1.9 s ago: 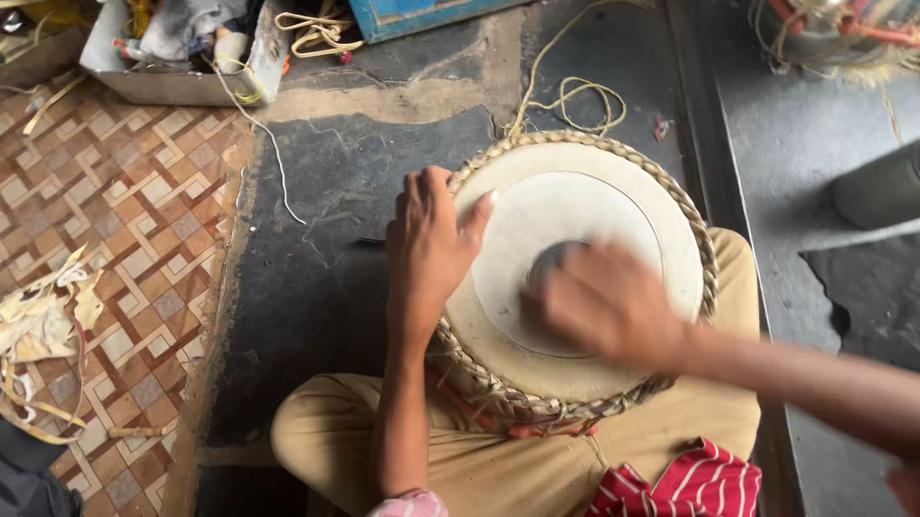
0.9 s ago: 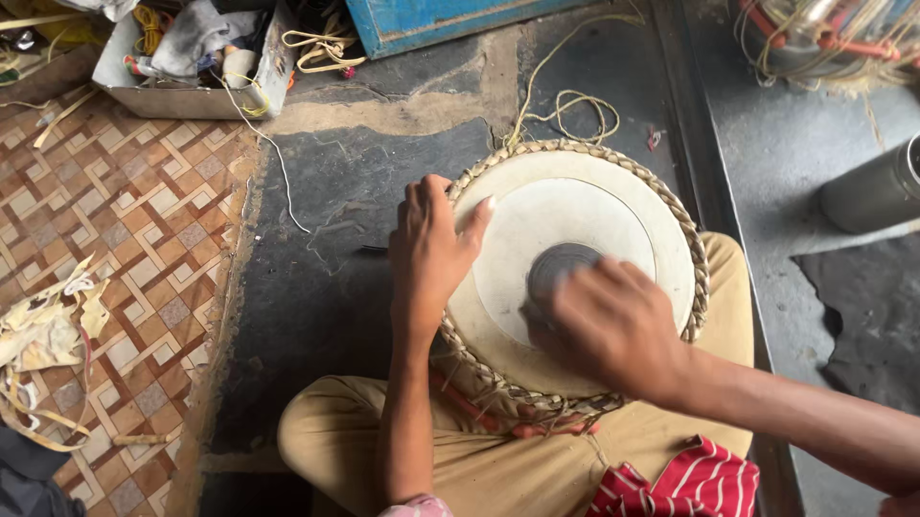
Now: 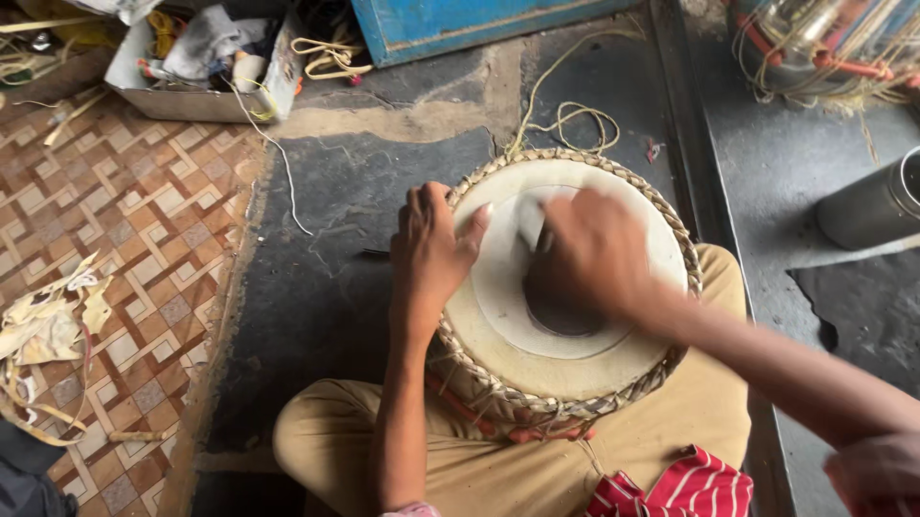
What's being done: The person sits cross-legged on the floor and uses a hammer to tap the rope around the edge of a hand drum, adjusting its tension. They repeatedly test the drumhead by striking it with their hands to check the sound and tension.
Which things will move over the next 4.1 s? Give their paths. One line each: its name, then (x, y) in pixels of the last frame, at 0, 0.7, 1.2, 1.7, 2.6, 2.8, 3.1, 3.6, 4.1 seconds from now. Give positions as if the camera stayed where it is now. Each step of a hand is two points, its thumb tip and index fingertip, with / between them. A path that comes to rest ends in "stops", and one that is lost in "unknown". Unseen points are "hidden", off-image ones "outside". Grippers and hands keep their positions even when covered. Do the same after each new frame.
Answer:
smooth black stone: (548, 247) (523, 310) (557, 185) (547, 264) (540, 318) (567, 207) (544, 253) (572, 198) (741, 268)
left hand: (486, 210)/(445, 199) (490, 206)/(446, 192) (489, 215)/(445, 200) (487, 217)/(443, 200) (487, 213)/(443, 197) (490, 213)/(443, 198) (488, 215)/(442, 199) (487, 217)/(442, 204) (393, 186)/(368, 185)
right hand: (542, 243)/(536, 213) (530, 285)/(509, 261) (541, 234)/(545, 189) (537, 228)/(544, 185) (525, 316)/(523, 279) (541, 230)/(551, 193) (536, 263)/(535, 222) (551, 218)/(572, 188) (746, 215)/(756, 193)

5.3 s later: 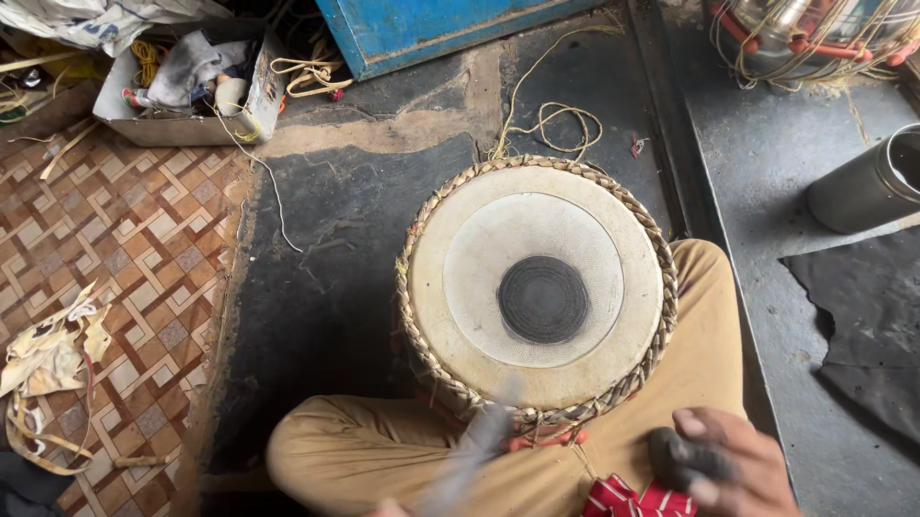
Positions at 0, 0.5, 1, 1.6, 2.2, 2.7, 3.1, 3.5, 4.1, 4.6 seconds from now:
smooth black stone: (683, 458) (677, 459) (677, 459) (667, 443) (655, 473) (652, 468) (655, 470) (658, 469) (710, 485) (536, 278)
flat metal blade: (471, 452) (737, 492) hidden hidden hidden hidden hidden hidden hidden hidden
left hand: (428, 461)/(442, 440) (551, 355)/(543, 285) (567, 323)/(544, 249) (552, 350)/(580, 305) (593, 355)/(572, 279) (593, 400)/(544, 310) (580, 385)/(530, 311) (619, 451)/(570, 352) (531, 414)/(507, 328) (483, 240)/(419, 184)
right hand: (672, 483)/(686, 458) (756, 466)/(760, 460) unknown

